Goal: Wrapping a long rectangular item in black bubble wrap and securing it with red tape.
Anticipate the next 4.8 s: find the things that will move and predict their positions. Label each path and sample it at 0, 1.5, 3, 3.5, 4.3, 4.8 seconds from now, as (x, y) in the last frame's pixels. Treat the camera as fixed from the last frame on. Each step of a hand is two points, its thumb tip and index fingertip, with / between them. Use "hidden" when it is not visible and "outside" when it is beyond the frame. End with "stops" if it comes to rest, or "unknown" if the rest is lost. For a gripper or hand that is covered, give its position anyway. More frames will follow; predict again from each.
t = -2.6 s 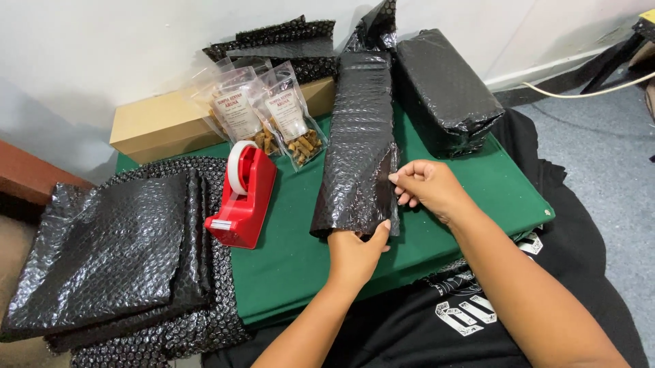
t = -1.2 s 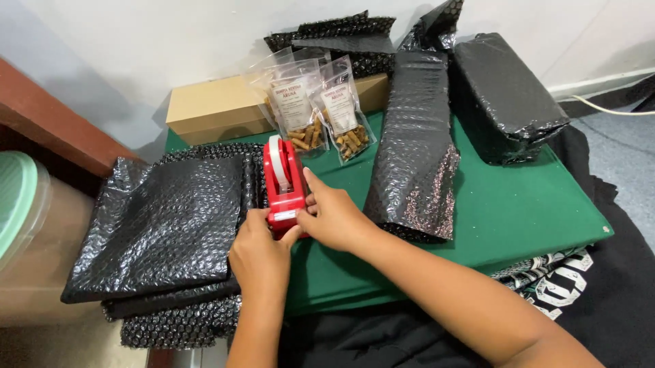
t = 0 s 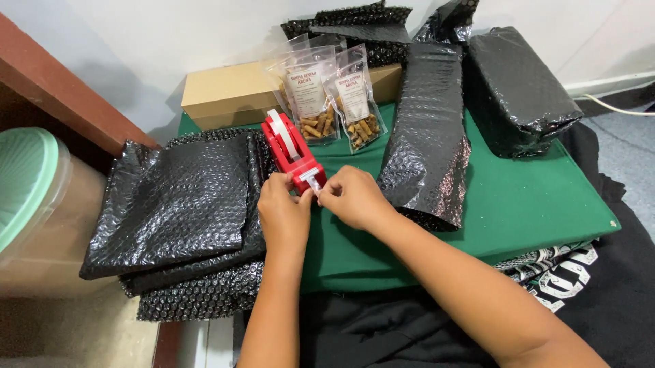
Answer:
piece of clear tape: (316, 188) (483, 166) (463, 171) (470, 173) hidden hidden
left hand: (308, 193)/(288, 182) (458, 196)/(443, 185) (458, 202)/(451, 210) (465, 202)/(453, 208) (447, 249)/(452, 249) (372, 192)/(387, 161)
right hand: (324, 191)/(331, 209) (495, 176)/(494, 188) (470, 162)/(461, 177) (508, 153)/(494, 156) (491, 166)/(479, 158) (482, 190)/(479, 175)

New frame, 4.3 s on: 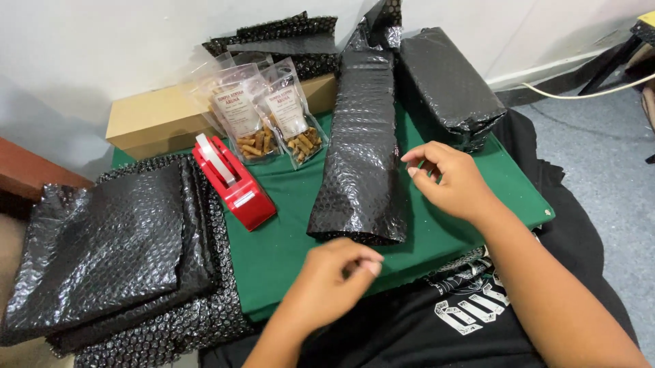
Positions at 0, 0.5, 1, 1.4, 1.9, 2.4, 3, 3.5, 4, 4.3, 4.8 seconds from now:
left hand: (374, 266)/(381, 264) (297, 214)/(311, 179) (380, 236)/(371, 234) (383, 203)/(374, 197) (363, 227)/(373, 221) (356, 209)/(366, 216) (368, 206)/(367, 193) (366, 219)/(361, 203) (354, 210)/(346, 164) (345, 178)/(350, 170) (348, 172)/(356, 170)
right hand: (417, 172)/(406, 165) (413, 196)/(409, 180) (400, 196)/(394, 167) (386, 207)/(379, 161) (382, 205)/(371, 184) (368, 211)/(363, 186) (386, 203)/(396, 175) (392, 189)/(392, 181) (403, 185)/(406, 181) (406, 186)/(409, 180) (393, 171)/(392, 175)

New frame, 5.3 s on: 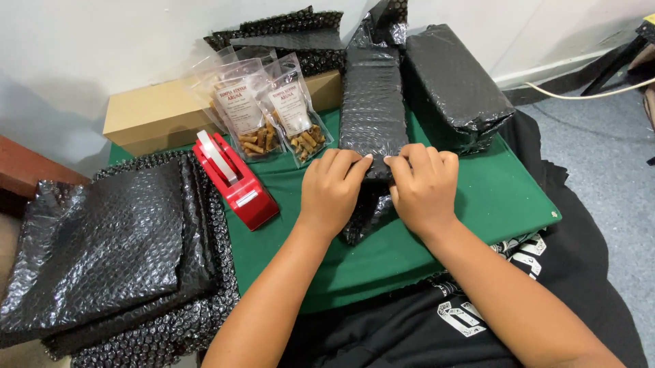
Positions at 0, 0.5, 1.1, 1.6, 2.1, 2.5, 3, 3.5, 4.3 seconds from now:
left hand: (362, 158)/(366, 163) (355, 164)/(362, 168) (343, 198)/(338, 180) (337, 187)/(327, 185) (336, 189)/(337, 184) (339, 198)/(325, 206) (334, 195)/(350, 185) (364, 186)/(345, 192) (344, 179)/(346, 193)
right hand: (401, 157)/(397, 164) (397, 165)/(389, 161) (402, 201)/(421, 202) (423, 188)/(434, 196) (415, 189)/(423, 199) (421, 196)/(442, 199) (411, 202)/(395, 191) (405, 186)/(403, 189) (406, 186)/(405, 189)

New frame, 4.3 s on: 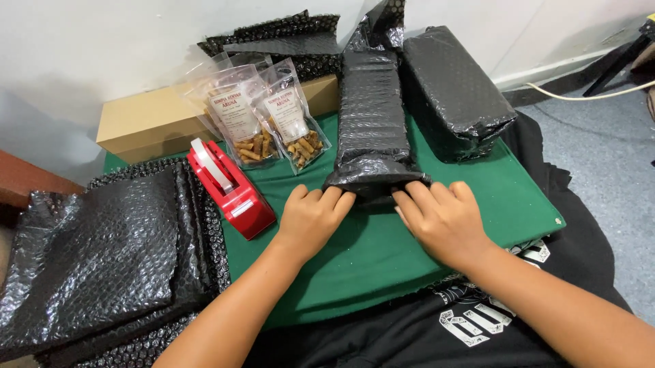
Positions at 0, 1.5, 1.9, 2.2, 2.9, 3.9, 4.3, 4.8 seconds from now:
left hand: (339, 188)/(342, 202) (338, 208)/(343, 211) (334, 212)/(342, 218) (344, 213)/(347, 216) (339, 210)/(340, 204) (336, 224)/(315, 191) (361, 198)/(360, 175) (352, 183)/(348, 173)
right hand: (403, 196)/(402, 199) (384, 202)/(393, 221) (374, 212)/(380, 222) (381, 203)/(391, 221) (386, 200)/(386, 210) (387, 246)/(382, 236) (391, 185)/(386, 172) (391, 202)/(390, 158)

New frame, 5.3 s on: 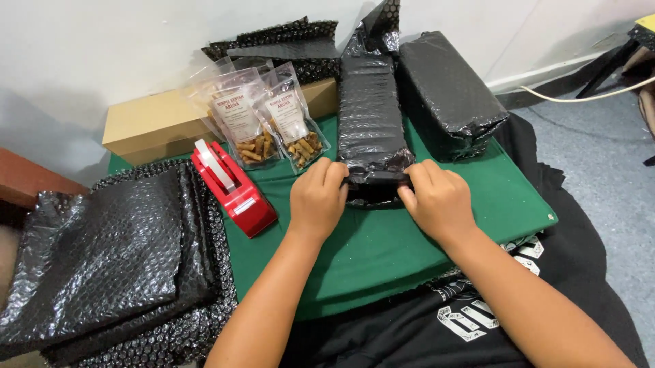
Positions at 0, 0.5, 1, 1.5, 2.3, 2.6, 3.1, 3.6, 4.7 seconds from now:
left hand: (337, 173)/(341, 175) (346, 182)/(347, 178) (330, 196)/(331, 172) (332, 192)/(324, 170) (328, 191)/(327, 175) (328, 192)/(327, 180) (343, 195)/(338, 163) (350, 176)/(356, 169) (328, 165)/(340, 161)
right hand: (409, 181)/(410, 174) (387, 174)/(380, 166) (368, 177)/(355, 161) (368, 186)/(367, 173) (346, 211)/(345, 201) (350, 216)/(343, 199) (396, 204)/(397, 190) (400, 180)/(399, 165) (394, 158)/(385, 160)

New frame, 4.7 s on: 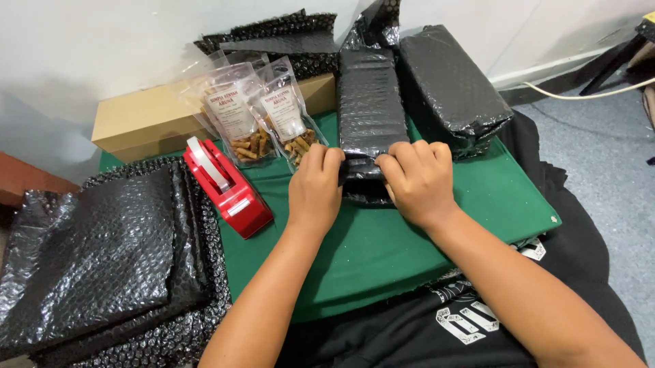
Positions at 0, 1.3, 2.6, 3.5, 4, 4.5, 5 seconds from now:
left hand: (326, 166)/(339, 162) (344, 163)/(348, 174) (377, 188)/(364, 178) (367, 170)/(371, 138) (365, 172)/(373, 137) (364, 172)/(374, 139) (360, 183)/(359, 173)
right hand: (395, 160)/(386, 162) (418, 157)/(404, 160) (396, 179)/(401, 169) (389, 161)/(384, 139) (390, 193)/(394, 181) (389, 167)/(399, 163) (402, 180)/(407, 161)

